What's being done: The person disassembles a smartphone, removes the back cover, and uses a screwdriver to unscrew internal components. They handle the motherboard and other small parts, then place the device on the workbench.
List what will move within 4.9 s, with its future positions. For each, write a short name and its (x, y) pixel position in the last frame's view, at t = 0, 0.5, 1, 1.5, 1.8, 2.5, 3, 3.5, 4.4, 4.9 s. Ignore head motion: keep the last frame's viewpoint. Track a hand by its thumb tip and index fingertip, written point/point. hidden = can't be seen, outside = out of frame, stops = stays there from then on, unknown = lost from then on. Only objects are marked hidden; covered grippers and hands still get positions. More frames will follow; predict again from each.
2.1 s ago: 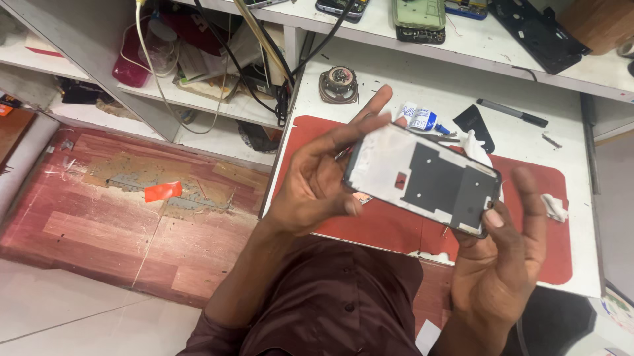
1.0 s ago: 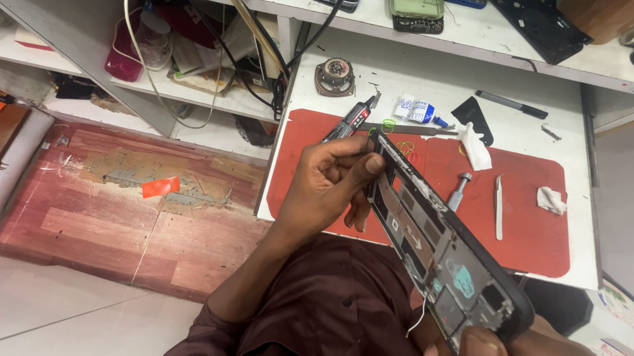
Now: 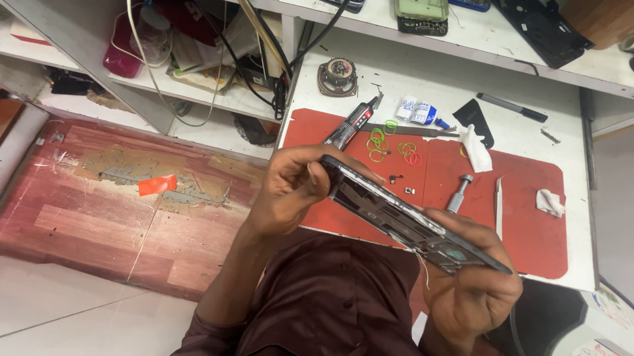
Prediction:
smartphone mid-frame chassis: (406, 220) (399, 228) (400, 216) (369, 212) (367, 214) (368, 211) (369, 207) (322, 238) (394, 180) (391, 181)
left hand: (317, 173)/(355, 176) (319, 168)/(348, 189) (323, 156)/(356, 175) (323, 127)/(326, 173) (316, 127)/(312, 172) (321, 123)/(312, 168) (323, 121)/(319, 168) (349, 133)/(396, 154) (367, 187)/(359, 150) (362, 166)/(356, 165)
right hand: (506, 277)/(451, 231) (493, 304)/(433, 237) (495, 294)/(433, 231) (435, 225)/(399, 224) (435, 220)/(396, 227) (441, 215)/(402, 226) (442, 208)/(400, 212) (352, 208)/(368, 153) (444, 182)/(460, 189) (389, 181)/(428, 185)

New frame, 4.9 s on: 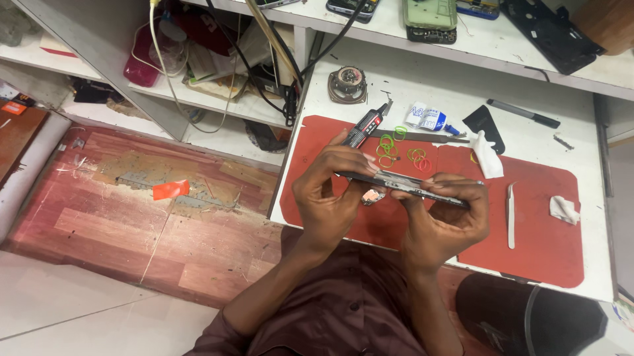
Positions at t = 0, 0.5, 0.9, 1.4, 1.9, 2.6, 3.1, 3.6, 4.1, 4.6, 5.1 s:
smartphone mid-frame chassis: (401, 187) (407, 186) (409, 181) (413, 179) (398, 169) (433, 252) (435, 252) (431, 261) stops
left hand: (372, 171)/(367, 171) (369, 167)/(365, 169) (372, 167)/(371, 168) (370, 172)/(368, 170) (375, 155)/(353, 127) (415, 219)/(427, 140) (408, 220)/(406, 118) (401, 207)/(388, 157) (401, 210)/(397, 175) stops
right hand: (400, 187)/(438, 191) (401, 181)/(436, 187) (407, 177)/(440, 180) (406, 177)/(436, 180) (429, 205)/(454, 156) (472, 343)/(512, 270) (477, 332)/(536, 270) (475, 339)/(549, 304) (490, 347)/(554, 329) (482, 344)/(545, 329) (480, 342)/(539, 330)

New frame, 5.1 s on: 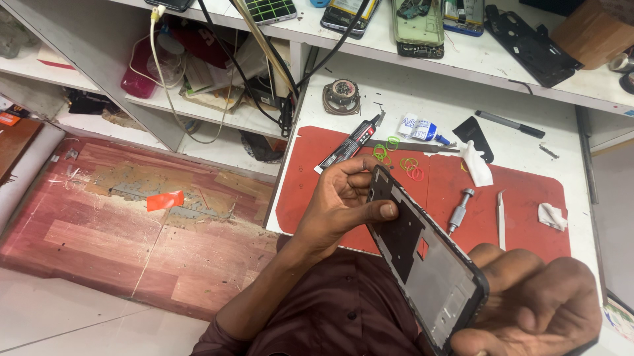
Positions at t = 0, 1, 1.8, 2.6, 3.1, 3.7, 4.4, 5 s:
smartphone mid-frame chassis: (423, 256) (392, 198) (401, 203) (406, 201) (398, 194) (399, 241) (411, 252) (395, 174)
left hand: (392, 210)/(391, 177) (385, 201)/(364, 190) (392, 208)/(374, 199) (397, 207)/(376, 201) (391, 201)/(365, 188) (385, 213)/(395, 157) (395, 222)/(414, 156) (339, 163)/(340, 118)
right hand: (465, 330)/(521, 320) (408, 198)/(433, 198) (414, 199)/(444, 194) (419, 192)/(446, 188) (412, 191)/(443, 171) (426, 350)/(461, 278) (486, 327)/(481, 293) (458, 195)/(475, 162)

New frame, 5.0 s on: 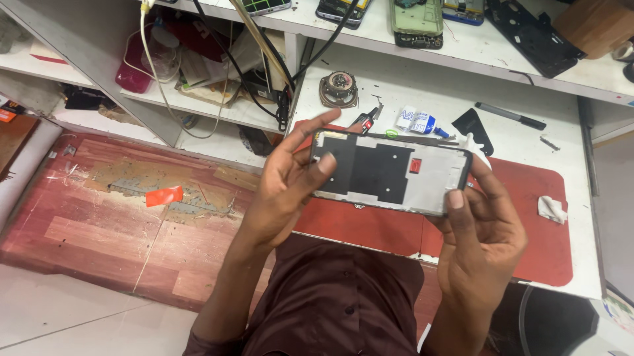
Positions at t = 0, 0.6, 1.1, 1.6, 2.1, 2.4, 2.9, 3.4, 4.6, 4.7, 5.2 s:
smartphone mid-frame chassis: (390, 173) (387, 182) (393, 188) (399, 188) (391, 178) (381, 174) (369, 178) (398, 188) (388, 205) (388, 205) (386, 212)
left hand: (332, 162)/(333, 115) (345, 178)/(338, 157) (342, 181)/(340, 172) (347, 185)/(345, 177) (351, 173)/(342, 151) (322, 172)/(306, 91) (352, 185)/(351, 146) (352, 192)/(345, 152) (374, 203)/(353, 194) (373, 203)/(354, 194) (372, 207)/(356, 204)
right hand: (455, 194)/(472, 160) (453, 182)/(429, 186) (433, 188)/(431, 169) (426, 186)/(429, 181) (414, 181)/(427, 166) (423, 198)/(448, 153) (406, 203)/(408, 193) (436, 199)/(452, 182) (404, 203)/(424, 206) (406, 204)/(423, 206) (410, 205)/(426, 209)

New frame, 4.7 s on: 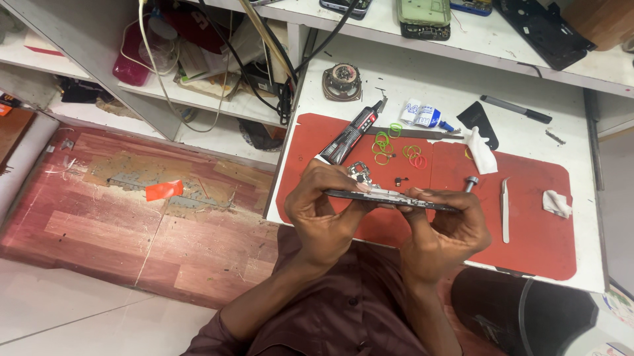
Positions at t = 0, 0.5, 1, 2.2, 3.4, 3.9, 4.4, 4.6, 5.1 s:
smartphone mid-frame chassis: (393, 200) (392, 207) (380, 193) (426, 214) (305, 153) (322, 177) (357, 213) stops
phone motherboard with copper shield: (361, 176) (361, 176) hidden hidden (362, 184) (388, 181) (397, 162) (380, 169) (369, 176)
left hand: (378, 197)/(358, 188) (376, 202)/(361, 199) (365, 181)/(337, 139) (381, 179)/(360, 115) (265, 134)/(321, 123) (331, 166)/(308, 119) (352, 178)/(365, 145) (334, 173)/(366, 148) (328, 168)/(368, 150)
right hand: (412, 198)/(429, 200) (416, 199)/(432, 203) (398, 226)/(485, 182) (475, 273)/(547, 260) (374, 201)/(386, 180) (391, 196)/(406, 186) (423, 169)/(425, 151) (410, 178)/(411, 158) (401, 181)/(398, 165)

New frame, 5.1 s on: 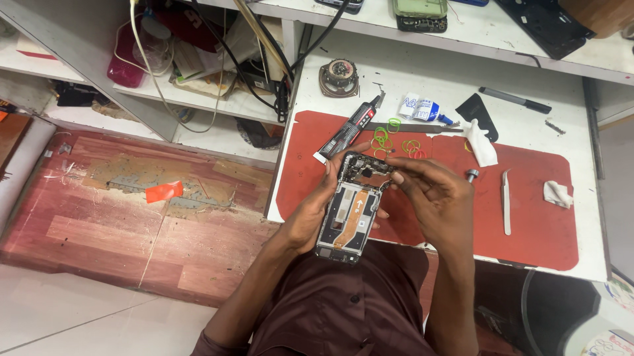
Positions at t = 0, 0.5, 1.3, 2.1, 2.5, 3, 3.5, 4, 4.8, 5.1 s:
phone motherboard with copper shield: (367, 171) (364, 171) (363, 172) (359, 170) (422, 146) (419, 157) (349, 149) (349, 152) (362, 168) (362, 169)
tiny black camera module with flex tab: hidden hidden hidden hidden (401, 177) (401, 177) (411, 172) (421, 167) hidden hidden
left hand: (324, 164)/(365, 145) (324, 162)/(363, 147) (329, 163)/(360, 147) (369, 191)/(358, 149) (374, 207)/(339, 139) (397, 200)/(378, 155) (344, 153)/(336, 126) (348, 161)/(337, 130) (368, 181)/(360, 143) (369, 182)/(361, 145)
right hand: (398, 176)/(395, 160) (393, 175)/(390, 158) (388, 174)/(386, 158) (388, 174)/(387, 162) (439, 159)/(441, 147) (446, 167)/(445, 153) (401, 176)/(409, 170) (430, 163)/(426, 160) (382, 162)/(381, 149) (378, 160)/(375, 147)

